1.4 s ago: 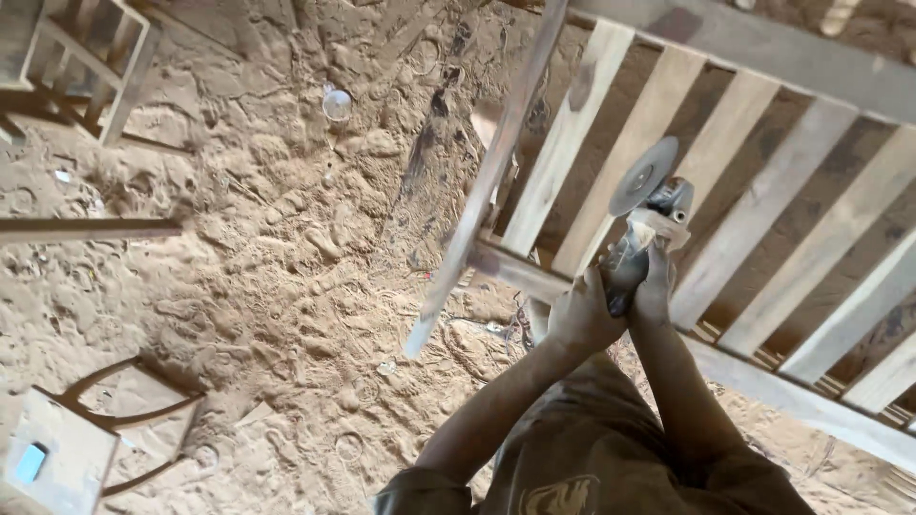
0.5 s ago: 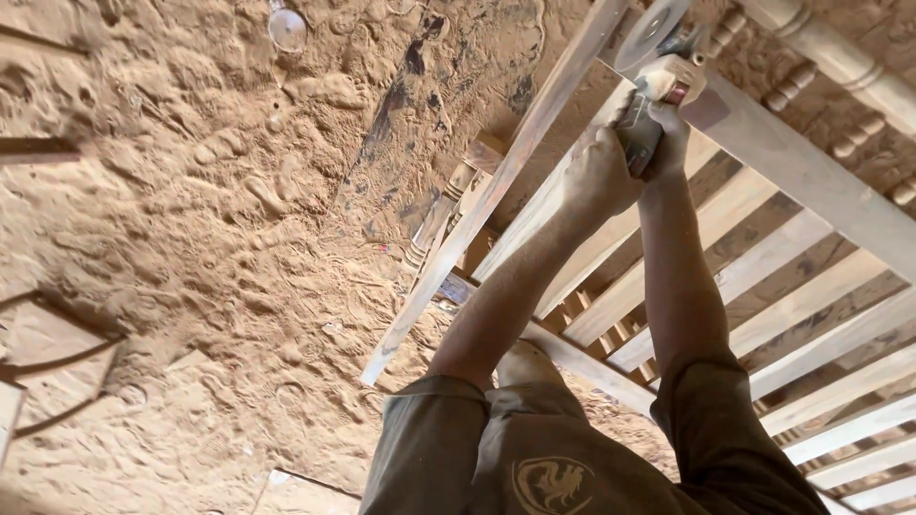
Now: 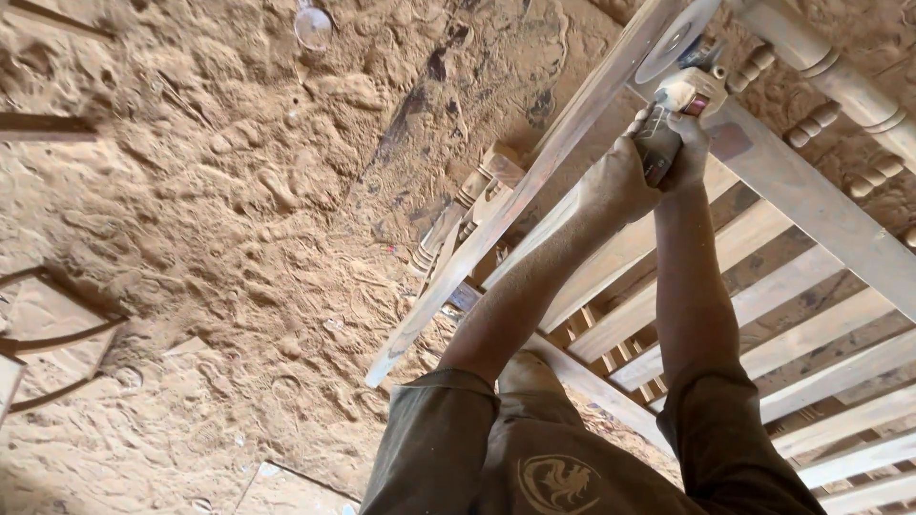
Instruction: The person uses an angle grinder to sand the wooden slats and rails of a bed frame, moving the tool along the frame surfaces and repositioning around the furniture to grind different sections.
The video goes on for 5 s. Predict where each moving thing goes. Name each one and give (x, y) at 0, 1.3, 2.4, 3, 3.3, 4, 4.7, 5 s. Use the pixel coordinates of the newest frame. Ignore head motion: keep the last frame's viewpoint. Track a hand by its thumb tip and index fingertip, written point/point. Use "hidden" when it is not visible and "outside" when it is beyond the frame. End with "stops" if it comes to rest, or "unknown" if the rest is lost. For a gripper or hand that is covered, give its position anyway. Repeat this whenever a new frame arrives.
angle grinder with blue sanding disc: (678, 97) (671, 124) (626, 168) (651, 160) (660, 132) (640, 150) (566, 193) (580, 171)
left hand: (665, 190)/(628, 155) (658, 211)/(618, 160) (624, 247)/(592, 220) (623, 244)/(594, 205) (654, 213)/(608, 172) (627, 228)/(593, 193) (555, 269)/(527, 229) (562, 247)/(537, 190)
right hand: (673, 109)/(657, 94) (667, 136)/(652, 116) (624, 186)/(610, 166) (647, 183)/(630, 156) (654, 146)/(637, 123) (634, 164)/(622, 144) (554, 205)/(548, 191) (571, 183)/(561, 173)

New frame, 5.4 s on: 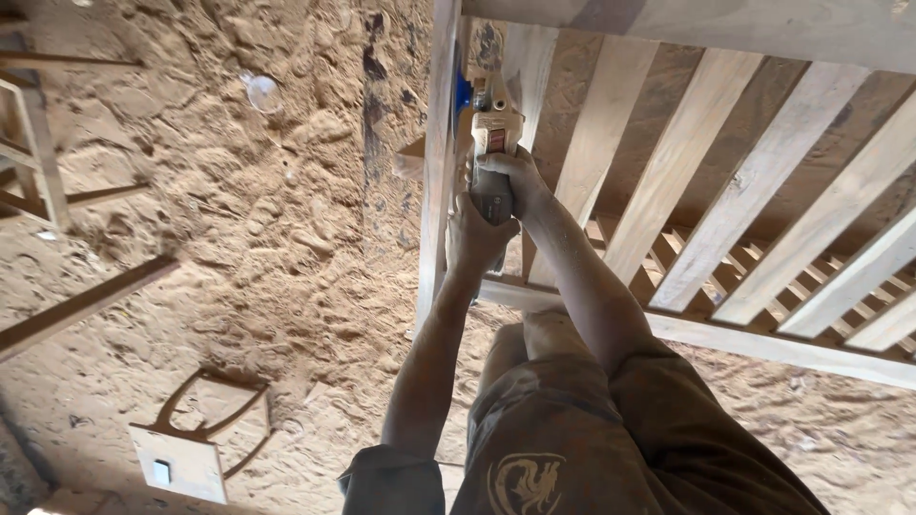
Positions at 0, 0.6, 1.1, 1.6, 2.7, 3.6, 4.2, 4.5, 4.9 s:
angle grinder with blue sanding disc: (492, 140) (484, 184) (494, 185) (504, 119) (475, 333) (521, 409) (616, 387) (621, 365) (595, 357)
left hand: (515, 223)/(475, 192) (504, 265)/(464, 230) (517, 257)/(478, 229) (529, 198)/(486, 168) (505, 380)/(479, 359) (556, 470)/(515, 429) (605, 443)/(576, 389) (607, 428)/(579, 387) (590, 417)/(564, 375)
right hand: (482, 161)/(474, 150) (474, 209)/(468, 195) (487, 208)/(492, 210) (505, 139)/(495, 135) (470, 353)/(462, 343) (522, 425)/(519, 399) (592, 407)/(598, 386) (600, 390)/(601, 367) (572, 378)/(580, 348)

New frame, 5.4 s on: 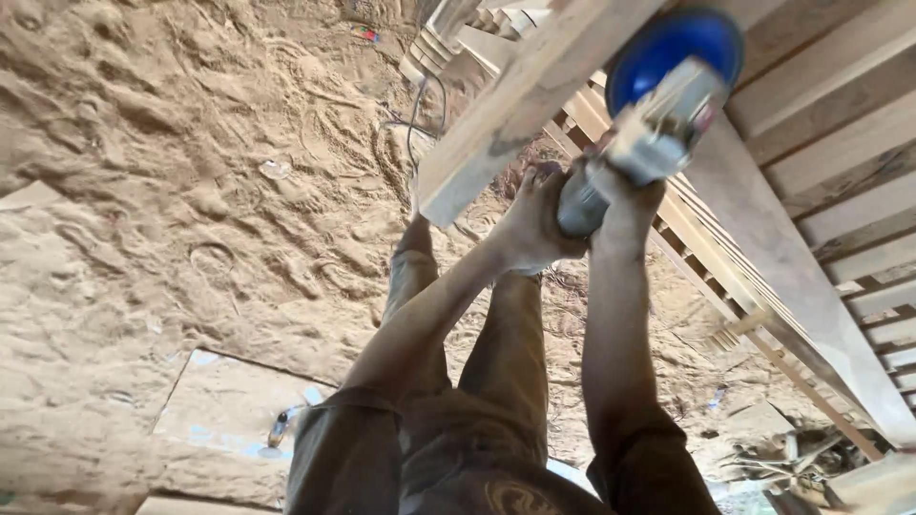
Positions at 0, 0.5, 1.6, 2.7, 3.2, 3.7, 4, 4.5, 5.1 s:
angle grinder with blue sanding disc: (651, 136) (614, 122) (633, 113) (636, 158) (648, 145) (627, 133) (623, 182) (615, 145) (646, 187)
left hand: (584, 247)/(573, 167) (550, 238)/(548, 160) (554, 230)/(549, 162) (562, 263)/(562, 196) (572, 249)/(572, 176) (550, 237)/(550, 159) (562, 276)/(553, 195) (550, 237)/(553, 167) (575, 271)/(569, 200)
right hand: (593, 168)/(618, 132) (552, 153)/(578, 118) (567, 137)/(584, 102) (580, 176)/(604, 148) (592, 162)/(613, 137) (564, 153)/(579, 124) (568, 204)/(596, 177) (551, 166)/(586, 136) (594, 199)/(623, 175)

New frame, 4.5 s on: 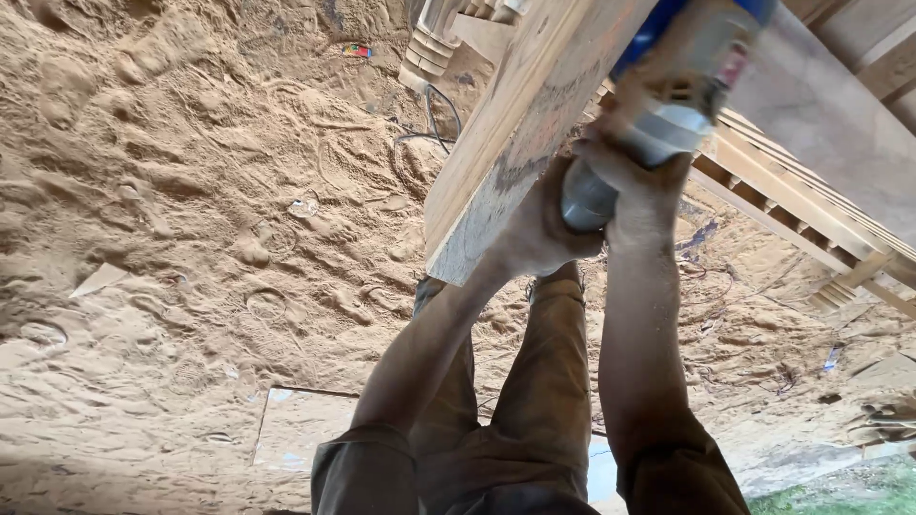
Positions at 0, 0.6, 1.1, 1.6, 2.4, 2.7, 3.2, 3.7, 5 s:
angle grinder with blue sanding disc: (670, 112) (718, 154) (684, 166) (678, 85) (663, 131) (751, 205) (642, 85) (804, 227) (835, 283)
left hand: (603, 240)/(592, 155) (642, 271)/(619, 187) (626, 289)/(602, 215) (625, 226)/(601, 138) (613, 253)/(599, 186) (666, 302)/(651, 238) (610, 224)/(594, 156) (724, 316)/(707, 244) (751, 350)/(741, 288)
right hand: (590, 156)/(628, 109) (652, 183)/(685, 145) (621, 206)/(656, 163) (604, 147)/(631, 103) (599, 179)/(631, 126) (699, 227)/(727, 194) (585, 148)/(618, 102) (752, 246)/(788, 217) (799, 293)/(807, 280)

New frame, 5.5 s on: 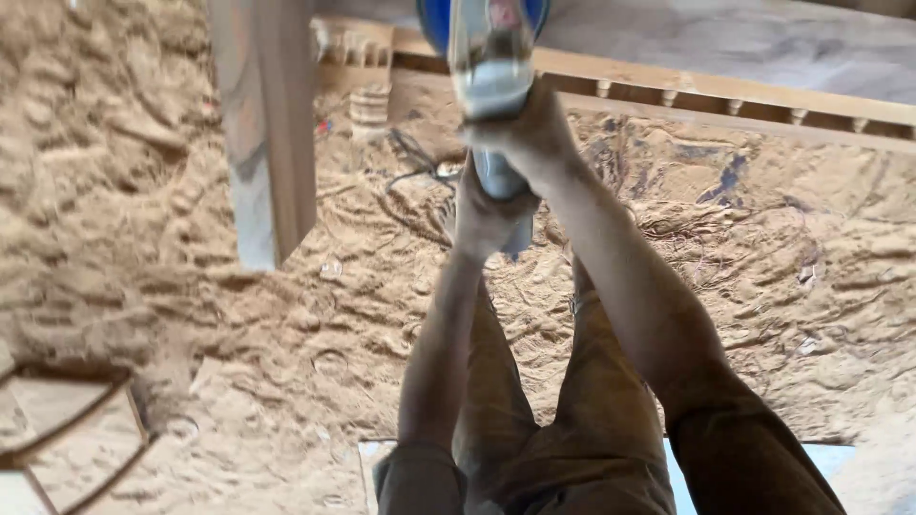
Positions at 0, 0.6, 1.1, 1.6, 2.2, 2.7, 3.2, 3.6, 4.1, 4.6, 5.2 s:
angle grinder with blue sanding disc: (491, 69) (859, 159) (533, 72) (762, 132) (700, 111) (884, 173) (811, 136) (746, 148) outside (805, 126) outside
left hand: (535, 194)/(514, 154) (786, 268)/(751, 201) (551, 194)/(530, 159) (719, 255)/(680, 189) (698, 228)/(681, 185) (831, 281)/(794, 219) (756, 251)/(732, 207) (750, 253)/(733, 217) outside (805, 237)/(784, 203) outside
right hand: (468, 140)/(476, 99) (811, 181)/(817, 157) (496, 127)/(507, 84) (721, 180)/(745, 127) (658, 174)/(673, 135) (853, 207)/(880, 168) (788, 192)/(794, 154) (729, 204)/(734, 156) outside (779, 186)/(788, 144) outside

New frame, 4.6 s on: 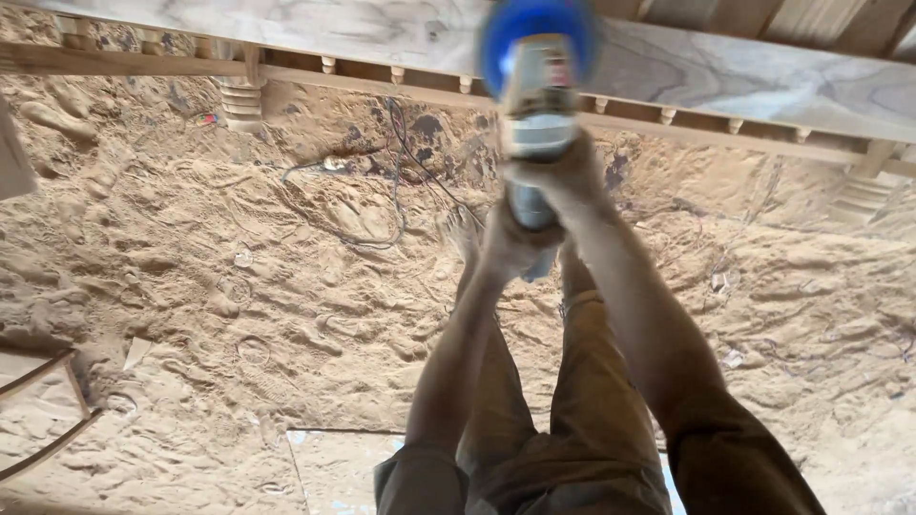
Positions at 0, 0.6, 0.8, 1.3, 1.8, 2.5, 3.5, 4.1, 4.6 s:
angle grinder with blue sanding disc: (538, 114) (851, 186) (691, 150) (889, 186) (657, 143) outside (760, 239) outside (808, 156)
left hand: (561, 226)/(550, 193) (767, 290)/(741, 230) (667, 256)/(643, 210) (820, 293)/(784, 232) (663, 250)/(653, 223) (882, 309)/(852, 248) (751, 331)/(732, 289) outside (821, 261)/(803, 227)
right hand: (507, 172)/(523, 132) (790, 219)/(811, 192) (643, 195)/(660, 159) (896, 189)/(864, 197) (628, 191)/(639, 159) outside (711, 280)/(766, 226) outside (778, 225)/(783, 179)

